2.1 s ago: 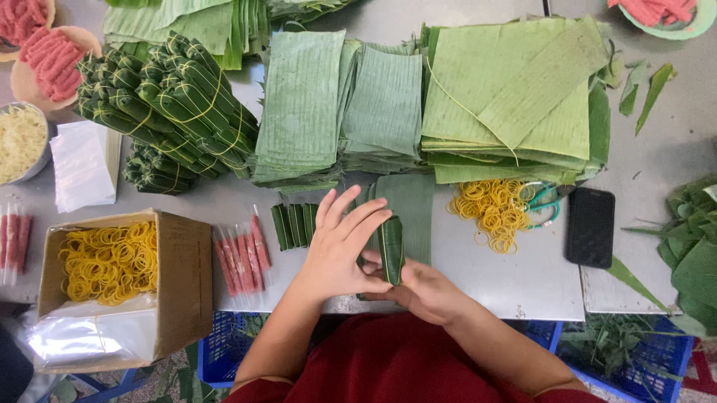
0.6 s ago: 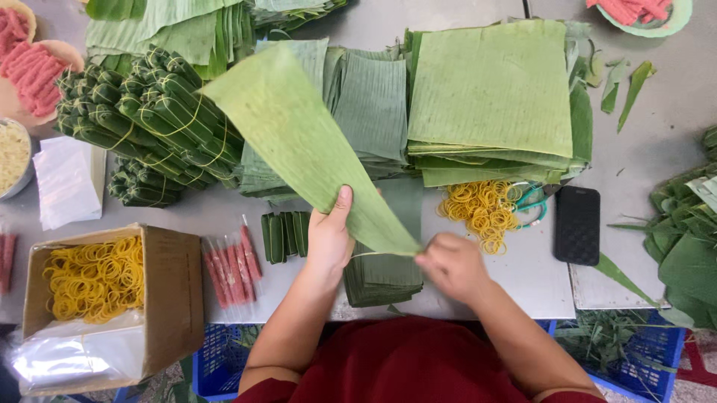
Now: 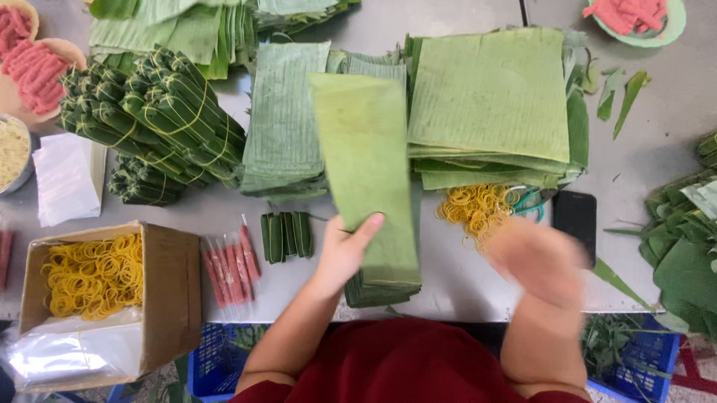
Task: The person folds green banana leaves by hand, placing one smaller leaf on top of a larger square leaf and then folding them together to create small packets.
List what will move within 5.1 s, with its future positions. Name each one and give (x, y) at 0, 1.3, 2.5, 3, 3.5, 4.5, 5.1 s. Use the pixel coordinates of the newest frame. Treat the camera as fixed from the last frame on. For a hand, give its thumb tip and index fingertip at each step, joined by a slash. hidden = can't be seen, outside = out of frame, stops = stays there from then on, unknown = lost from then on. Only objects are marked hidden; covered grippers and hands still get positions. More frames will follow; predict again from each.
light green banana leaf strip: (365, 174) (383, 261) (388, 228) (388, 225) (388, 225) (385, 220) (384, 211)
pink meat stick in plastic: (249, 251) (249, 251) (246, 238) (368, 239) (386, 240) hidden hidden
left hand: (378, 219)/(384, 211) (355, 222)/(387, 221) (250, 236)/(240, 249) (357, 238)/(363, 223) (370, 238)/(375, 232) (385, 257)/(382, 253) (385, 242)/(381, 234)
right hand: (485, 231)/(488, 221) (402, 291)/(376, 268) (378, 281)/(371, 260) (403, 240)/(383, 243) (403, 244)/(391, 246) (396, 261)/(392, 248) (393, 245)/(391, 230)

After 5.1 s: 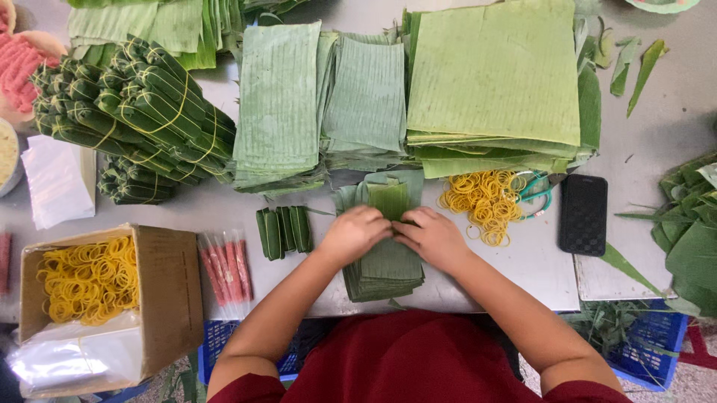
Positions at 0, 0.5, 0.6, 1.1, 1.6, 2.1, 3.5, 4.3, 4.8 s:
dark green banana leaf wrapper: (384, 263) (391, 240) (393, 243) (395, 233) (393, 226) (391, 211) (413, 252) (428, 259) (437, 263)
left hand: (389, 235)/(384, 226) (380, 278)/(386, 259) (376, 285)/(385, 263) (391, 230)/(388, 223) (391, 227)/(386, 219) (386, 214)/(384, 202) (398, 275)/(401, 217) (402, 270)/(427, 264) (411, 289)/(426, 242)
right hand: (397, 238)/(395, 223) (397, 221)/(394, 204) (397, 231)/(394, 213) (402, 238)/(407, 224) (399, 232)/(397, 218) (398, 217)/(398, 204) (411, 271)/(409, 228) (393, 274)/(397, 256) (432, 252)/(422, 245)

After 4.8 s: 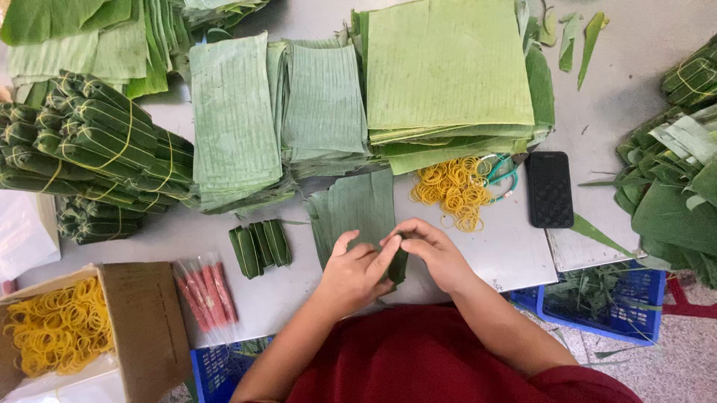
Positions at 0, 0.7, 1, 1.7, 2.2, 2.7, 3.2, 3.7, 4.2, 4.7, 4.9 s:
dark green banana leaf wrapper: (398, 262) (399, 270) (375, 242) (366, 237) (346, 234) (369, 235) (329, 270) (249, 237) hidden hidden hidden
large light green banana leaf: (448, 63) (448, 63) (448, 63) (448, 63) (448, 63) (448, 63) (448, 63) (451, 59) (368, 151) (265, 181) (363, 170)
yellow rubber band: hidden hidden (389, 232) (364, 261) (380, 241) (368, 235) hidden hidden hidden hidden hidden
left hand: (390, 284)/(397, 237) (403, 299)/(390, 242) (375, 271)/(371, 218) (359, 265)/(371, 210) (374, 250)/(328, 215) (389, 260)/(356, 205) (335, 309)/(326, 240) (285, 247)/(261, 216) (345, 185)/(355, 176) (297, 200)/(304, 180) (342, 193)/(366, 186)
right hand: (405, 245)/(395, 239) (495, 167)/(500, 166) (398, 240)/(399, 237) (373, 270)/(374, 270) (432, 230)/(396, 243) (383, 260)/(369, 236) (373, 216)/(368, 215) (400, 120)/(406, 117) (392, 232)/(383, 203) (456, 201)/(470, 177) (407, 247)/(379, 244)

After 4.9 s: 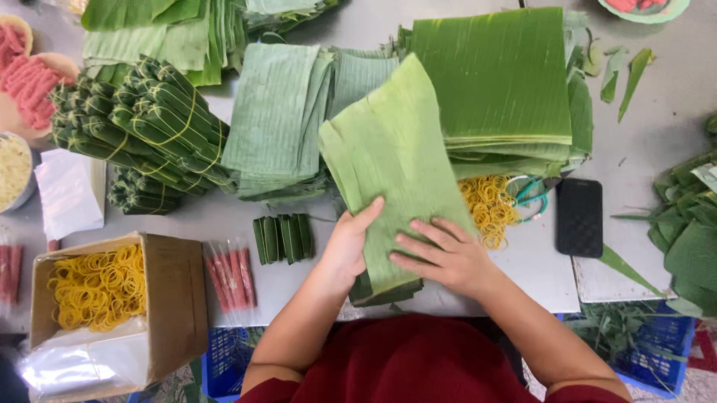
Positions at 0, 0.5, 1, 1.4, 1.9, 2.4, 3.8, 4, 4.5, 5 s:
large light green banana leaf: (394, 174) (133, 282) (408, 237) (387, 279) (398, 231) (389, 229) (388, 216) (392, 215) (391, 211) (387, 207)
tapered light green banana leaf piece: hidden (597, 110) (482, 93) stops
pink meat stick in plastic: hidden hidden hidden hidden hidden (226, 261) (388, 249) hidden hidden hidden
dark green banana leaf wrapper: hidden hidden hidden hidden hidden (377, 262) (377, 262) (377, 262) (377, 262) (401, 242)
left hand: (370, 197)/(393, 193) (153, 268)/(145, 257) (393, 246)/(415, 255) (400, 257)/(407, 256) (281, 266)/(282, 257) (240, 265)/(209, 260) (381, 263)/(384, 246) (386, 243)/(385, 235) (388, 241)/(386, 232) (374, 285)/(381, 265)
right hand: (428, 255)/(401, 248) (575, 145)/(607, 110) (416, 217)/(411, 202) (391, 274)/(394, 249) (417, 244)/(412, 228) (377, 274)/(372, 254) (400, 261)/(398, 245) (399, 254)/(399, 238) (400, 244)/(398, 228) (399, 225)/(396, 207)

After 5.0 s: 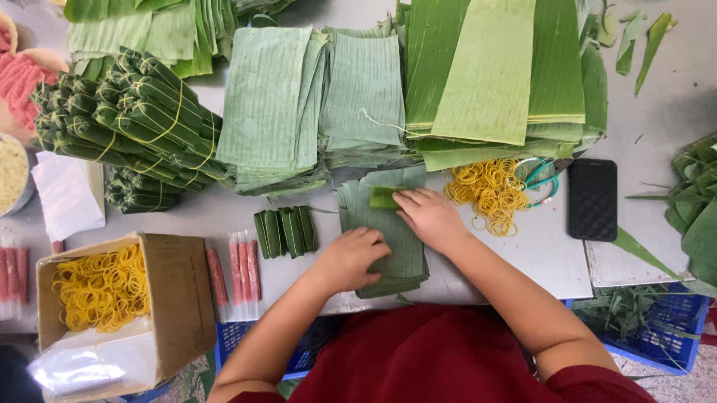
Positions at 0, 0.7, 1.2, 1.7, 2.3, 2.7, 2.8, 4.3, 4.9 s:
large light green banana leaf: (385, 198) (384, 240) hidden hidden hidden hidden hidden hidden hidden
dark green banana leaf wrapper: (392, 243) (385, 262) (374, 231) (361, 236) (384, 209) (384, 227) (388, 244) (457, 318) (426, 299)
left hand: (376, 277)/(384, 257) (370, 284)/(374, 274) (388, 226)/(381, 217) (388, 230)/(384, 218) (385, 210)/(383, 191) (392, 222)/(383, 202) (396, 232)/(388, 212) (411, 285)/(422, 248) (418, 303)/(412, 239)
right hand: (401, 215)/(397, 197) (402, 281)/(393, 237) (398, 244)/(398, 226) (398, 231)/(397, 217) (397, 215)/(396, 197) (405, 217)/(403, 192) (405, 222)/(398, 200) (405, 294)/(400, 271) (423, 257)/(416, 237)

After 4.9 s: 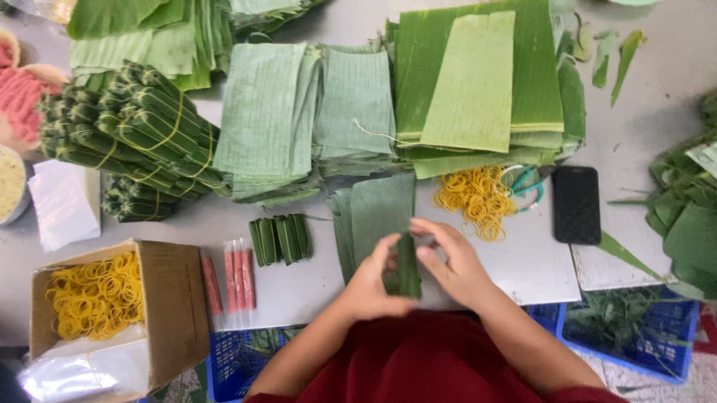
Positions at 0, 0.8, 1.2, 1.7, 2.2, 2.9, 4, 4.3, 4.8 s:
tapered light green banana leaf piece: (473, 82) (473, 82) (473, 82) (473, 82) (473, 82) (473, 82) (473, 82) (463, 78) (376, 201)
dark green banana leaf wrapper: (407, 265) (414, 273) (402, 265) (402, 258) (401, 280) (354, 224) (351, 262) (245, 228) (251, 232)
yellow rubber band: hidden (467, 225) (471, 222) (420, 252) (417, 245) (381, 260) hidden hidden hidden
left hand: (411, 302)/(404, 239) (424, 305)/(406, 240) (418, 299)/(401, 233) (398, 286)/(404, 230) (402, 325)/(402, 244) (363, 242)/(368, 214) (364, 304)/(352, 229) (285, 268)/(281, 232) (372, 221)/(375, 205)
right hand: (415, 256)/(408, 237) (458, 237)/(461, 231) (466, 236)/(471, 231) (418, 256)/(417, 259) (442, 227)/(434, 249) (409, 303)/(408, 296) (417, 209)/(403, 224) (457, 138)/(441, 150) (401, 251)/(397, 230)

